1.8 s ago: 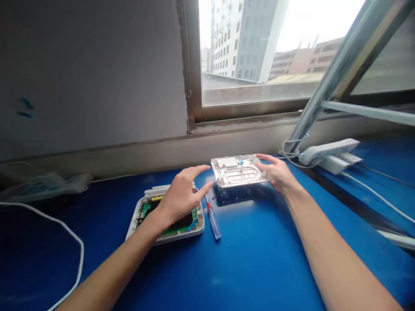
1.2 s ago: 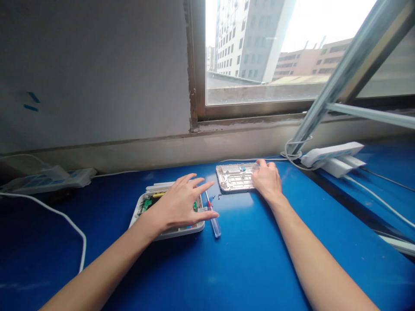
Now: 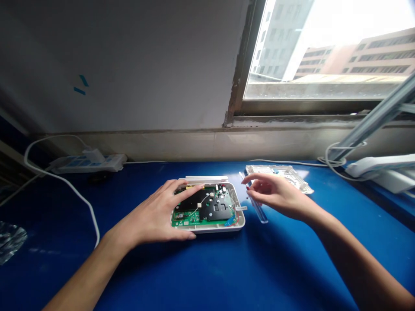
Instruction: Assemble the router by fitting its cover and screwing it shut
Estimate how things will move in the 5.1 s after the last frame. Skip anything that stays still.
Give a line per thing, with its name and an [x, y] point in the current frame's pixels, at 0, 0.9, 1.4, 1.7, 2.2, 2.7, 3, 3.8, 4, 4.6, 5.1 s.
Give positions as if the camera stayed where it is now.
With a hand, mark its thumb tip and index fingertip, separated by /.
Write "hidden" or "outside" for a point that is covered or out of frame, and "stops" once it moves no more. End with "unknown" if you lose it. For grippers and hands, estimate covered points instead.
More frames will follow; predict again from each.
white router housing with antennas: [206, 207] [206, 206] [205, 206] [205, 205] [207, 205] [206, 207] [205, 207] [203, 207] [202, 207] [203, 209] [200, 218]
green circuit board: [205, 206] [202, 205] [202, 204] [204, 203] [209, 202] [206, 204] [204, 204] [203, 206] [203, 207] [200, 208] [191, 193]
clear-handled screwdriver: [257, 208] hidden hidden [261, 209] [265, 211] [260, 230] [247, 235] stops
left hand: [191, 236]/[202, 187] [191, 233]/[201, 185] [192, 234]/[200, 184] [188, 225]/[200, 186] [185, 218]/[217, 194] [180, 217]/[212, 195] [182, 212]/[211, 193] [179, 212]/[205, 198] [172, 215]/[203, 204] [178, 206]/[201, 204] [175, 202]/[194, 196]

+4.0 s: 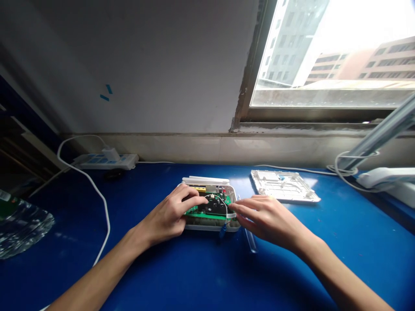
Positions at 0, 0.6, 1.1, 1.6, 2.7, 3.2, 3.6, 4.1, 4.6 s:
white router housing with antennas: [207, 206] [208, 208] [205, 215] stops
green circuit board: [209, 204] [207, 203] [201, 189] [207, 181] [208, 189] [211, 206] [212, 205] [214, 200] [203, 194]
left hand: [179, 212]/[209, 203] [185, 203]/[207, 203] [183, 199]/[201, 194] [178, 185]/[182, 164] [194, 197]/[192, 186] [189, 210]/[195, 213] [191, 211]/[193, 216] [186, 203]/[196, 204] [195, 199]/[186, 194]
right hand: [237, 213]/[231, 214] [236, 211]/[228, 207] [228, 191]/[224, 174] [229, 189]/[233, 177] [237, 198]/[238, 185] [242, 202]/[225, 196] [243, 198]/[230, 189] [242, 202]/[229, 193] [241, 200]/[232, 192]

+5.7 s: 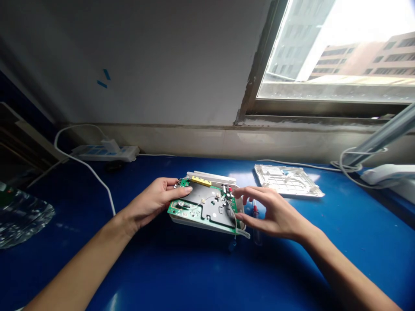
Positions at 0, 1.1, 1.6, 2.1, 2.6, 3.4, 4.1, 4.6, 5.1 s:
white router housing with antennas: [209, 210] [208, 207] [209, 207] [209, 207] [210, 208] [211, 206] [214, 206] stops
left hand: [197, 190]/[199, 187] [190, 194]/[191, 184] [192, 198]/[194, 187] [192, 197]/[194, 191] [195, 200]/[195, 198] [192, 201]/[191, 194] [195, 206]/[190, 200] [195, 200]/[189, 197] [196, 203]/[196, 198]
right hand: [237, 217]/[231, 197] [243, 216]/[236, 213] [241, 213]/[238, 215] [239, 205]/[234, 200] [237, 200]/[236, 200] [240, 197]/[239, 201] [241, 198]/[239, 200] [246, 196]/[240, 197] [249, 198]/[241, 197]

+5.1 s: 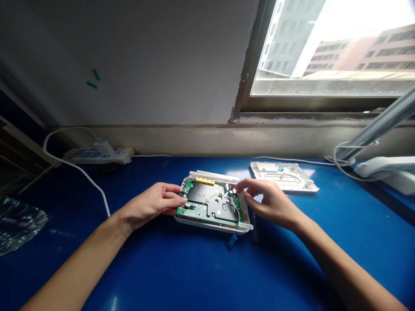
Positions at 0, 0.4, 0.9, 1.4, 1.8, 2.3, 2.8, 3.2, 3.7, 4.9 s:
left hand: [192, 203]/[192, 197] [192, 203]/[191, 199] [192, 201]/[182, 204] [191, 198]/[179, 193] [191, 199]/[181, 186] [190, 198]/[182, 193] [189, 201]/[189, 182] [189, 203]/[190, 181] [190, 200]/[189, 176] [188, 204]/[186, 172]
right hand: [245, 196]/[237, 195] [243, 194]/[236, 192] [244, 195]/[236, 192] [243, 196]/[235, 192] [243, 196]/[235, 193] [243, 195]/[234, 192] [242, 189]/[238, 186] [240, 192]/[235, 190] [236, 197]/[232, 195] [232, 212]/[229, 197]

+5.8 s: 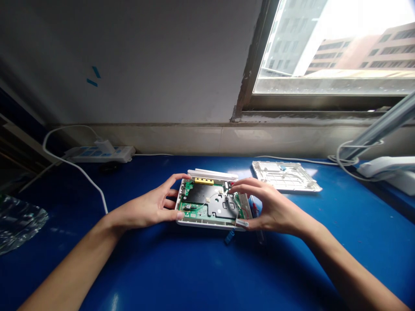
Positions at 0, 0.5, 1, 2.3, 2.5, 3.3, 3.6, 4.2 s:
left hand: [187, 217]/[190, 178] [188, 214]/[189, 179] [188, 217]/[189, 181] [187, 214]/[180, 160] [188, 217]/[183, 161] [195, 191]/[195, 179] [196, 186]/[197, 179] [196, 186]/[191, 183]
right hand: [239, 226]/[229, 195] [239, 223]/[229, 197] [239, 225]/[228, 197] [238, 191]/[241, 169] [235, 194]/[238, 166] [235, 192]/[238, 163] [233, 193]/[235, 165] [231, 194]/[233, 167]

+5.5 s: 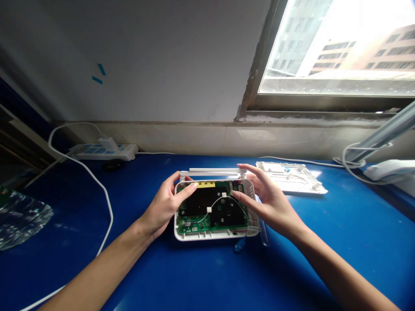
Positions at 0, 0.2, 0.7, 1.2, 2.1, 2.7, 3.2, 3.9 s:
white router housing with antennas: [217, 208] [216, 208] [218, 207] [219, 208] [218, 194] [222, 195] [217, 190] [220, 199]
green circuit board: [212, 207] [212, 207] [214, 205] [215, 205] [216, 192] [219, 194] [214, 189] [218, 198]
left hand: [201, 183]/[195, 184] [200, 183]/[195, 183] [201, 186]/[199, 178] [202, 187]/[201, 177] [202, 193]/[197, 169] [204, 207]/[202, 167] [199, 201]/[182, 155] [205, 202]/[193, 160]
right hand: [235, 194]/[237, 167] [235, 193]/[237, 167] [237, 192]/[238, 166] [236, 194]/[238, 166] [242, 187]/[241, 164] [244, 178]/[242, 164] [245, 190]/[244, 158] [241, 185]/[244, 160]

